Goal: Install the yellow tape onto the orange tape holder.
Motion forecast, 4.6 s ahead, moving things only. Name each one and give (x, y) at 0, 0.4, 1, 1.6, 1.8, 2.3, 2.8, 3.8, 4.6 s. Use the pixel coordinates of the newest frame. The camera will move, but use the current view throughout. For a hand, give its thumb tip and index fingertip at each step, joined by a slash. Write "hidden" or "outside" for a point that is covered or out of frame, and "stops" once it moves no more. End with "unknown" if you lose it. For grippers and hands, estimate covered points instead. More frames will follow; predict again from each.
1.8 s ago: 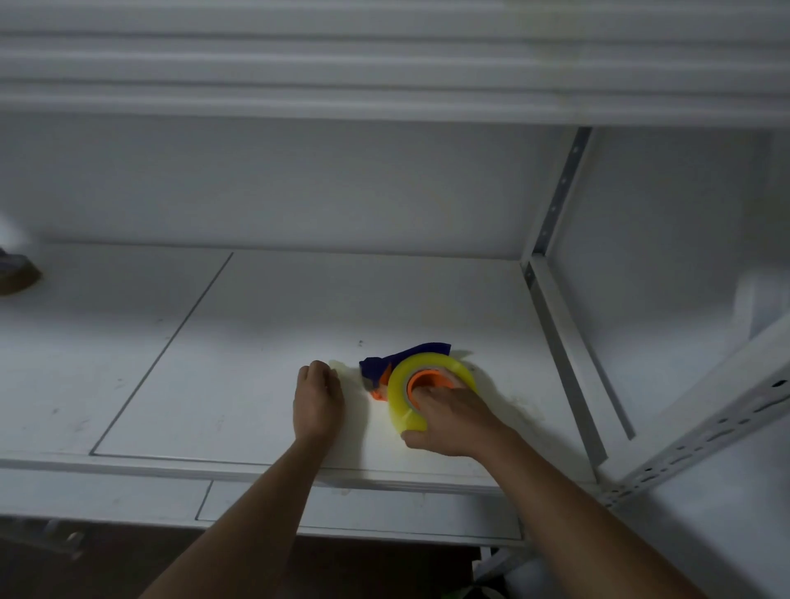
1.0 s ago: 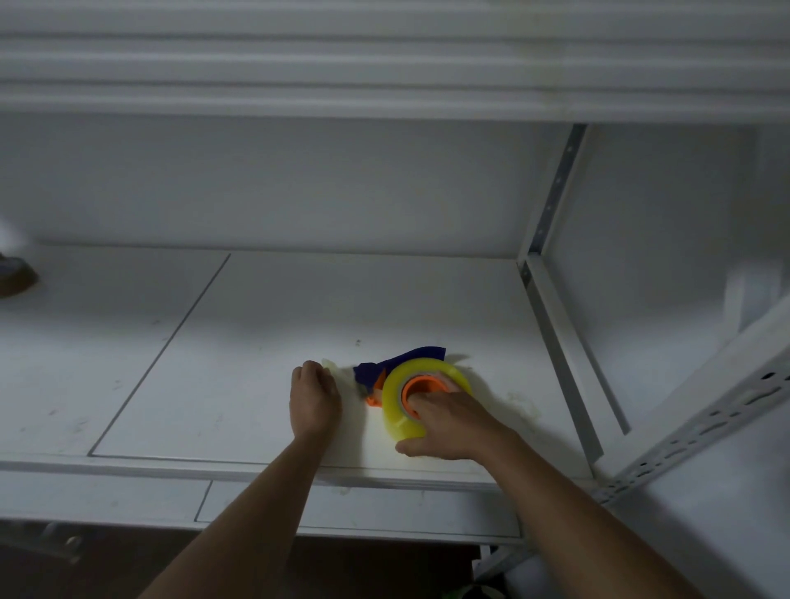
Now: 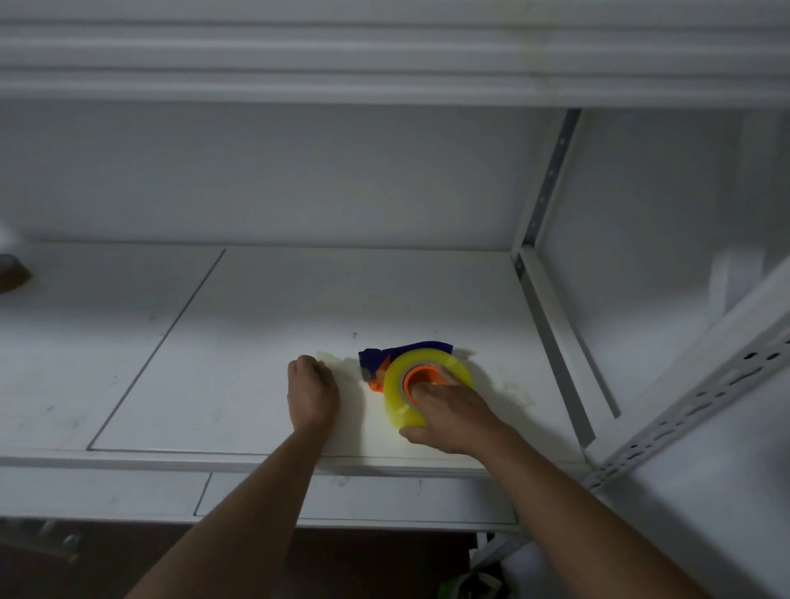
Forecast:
orange and blue tape dispenser with yellow tape roll: (418, 379) (438, 378) (430, 376) (422, 374) stops
left hand: (315, 364)/(319, 376) (318, 363)/(322, 374) (323, 365)/(331, 359) (318, 374)/(322, 377) (317, 379)/(320, 388) (301, 391)/(306, 399) (311, 385)/(318, 389) (324, 423)/(318, 435) (320, 412)/(311, 428)
right hand: (403, 429)/(417, 406) (422, 426)/(435, 402) (434, 422)/(431, 406) (415, 405)/(413, 393) (415, 400)/(416, 386) stops

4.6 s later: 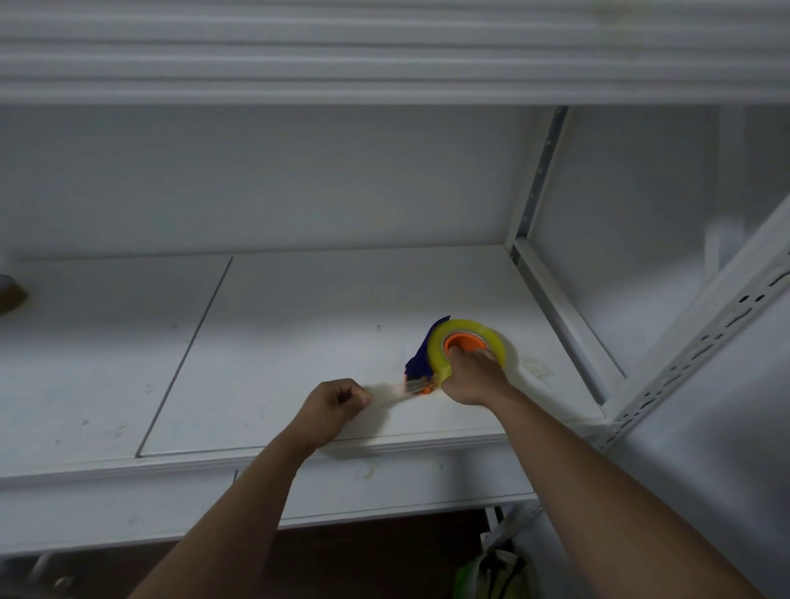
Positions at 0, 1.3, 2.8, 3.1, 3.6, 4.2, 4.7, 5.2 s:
left hand: (369, 395)/(363, 411) (401, 392)/(400, 394) (378, 375)/(388, 369) (377, 374)/(389, 374) (387, 369)/(398, 364) (401, 365)/(404, 365) (409, 364)/(412, 366) (431, 364)/(438, 385)
right hand: (454, 376)/(454, 365) (442, 378)/(430, 365) (433, 379)/(445, 348) (432, 381)/(446, 345) (433, 396)/(444, 352) (437, 397)/(447, 351) stops

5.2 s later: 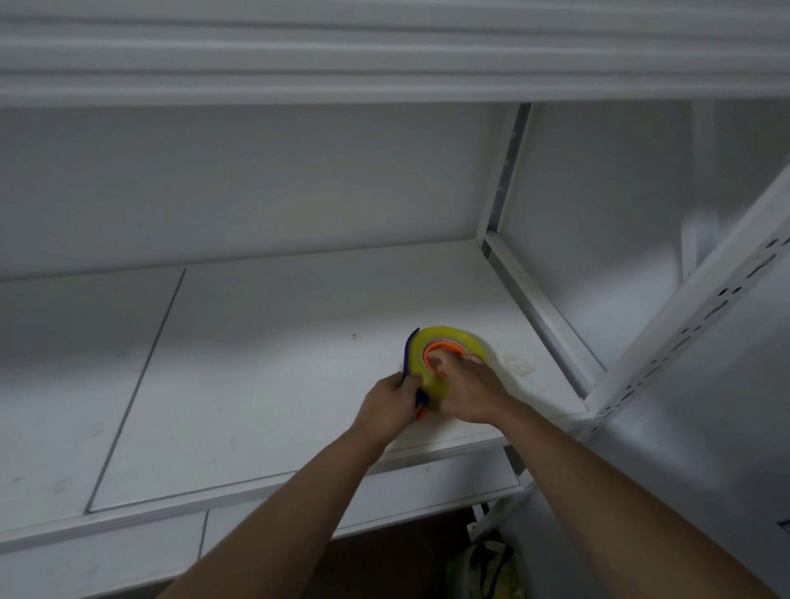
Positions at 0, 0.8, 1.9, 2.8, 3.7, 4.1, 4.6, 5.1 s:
orange and blue tape dispenser with yellow tape roll: (442, 362) (448, 359) (430, 355) (195, 433) outside outside outside outside
left hand: (415, 375)/(423, 396) (424, 387)/(423, 403) (387, 344)/(404, 365) (100, 446)/(171, 438) outside outside outside outside
right hand: (426, 403)/(429, 359) (436, 398)/(432, 368) (442, 341)/(452, 327) (218, 413)/(228, 383) outside/(3, 415) outside outside outside

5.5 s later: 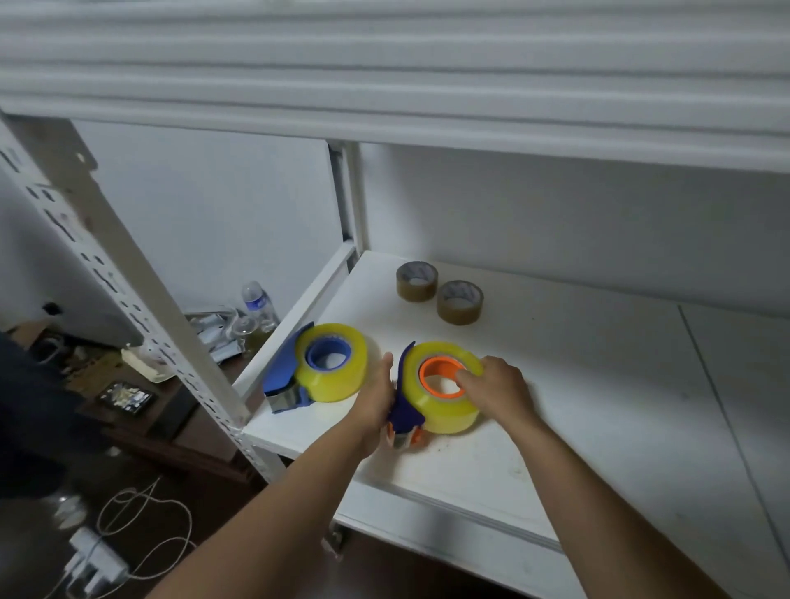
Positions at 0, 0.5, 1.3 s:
orange and blue tape dispenser with yellow tape roll: (437, 388) (418, 383) (412, 387)
left hand: (394, 358)/(413, 387) (384, 378)/(377, 398) (385, 384)/(368, 394)
right hand: (459, 371)/(474, 382) (439, 372)/(461, 372) (437, 377)/(458, 385)

